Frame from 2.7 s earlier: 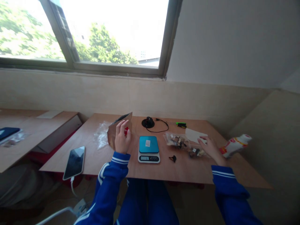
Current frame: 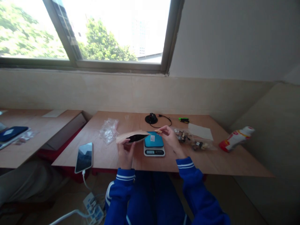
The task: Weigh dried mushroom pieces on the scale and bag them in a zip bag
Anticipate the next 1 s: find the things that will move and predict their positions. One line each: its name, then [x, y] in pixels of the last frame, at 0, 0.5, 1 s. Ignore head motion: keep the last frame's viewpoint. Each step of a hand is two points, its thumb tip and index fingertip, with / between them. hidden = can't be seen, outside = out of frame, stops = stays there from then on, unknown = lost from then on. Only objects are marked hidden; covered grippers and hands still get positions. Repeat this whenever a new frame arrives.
dark dried mushroom piece: [158, 131] [153, 135] [148, 139]
right hand: [157, 133]/[157, 131] [154, 138]/[149, 135] [179, 153]/[175, 150]

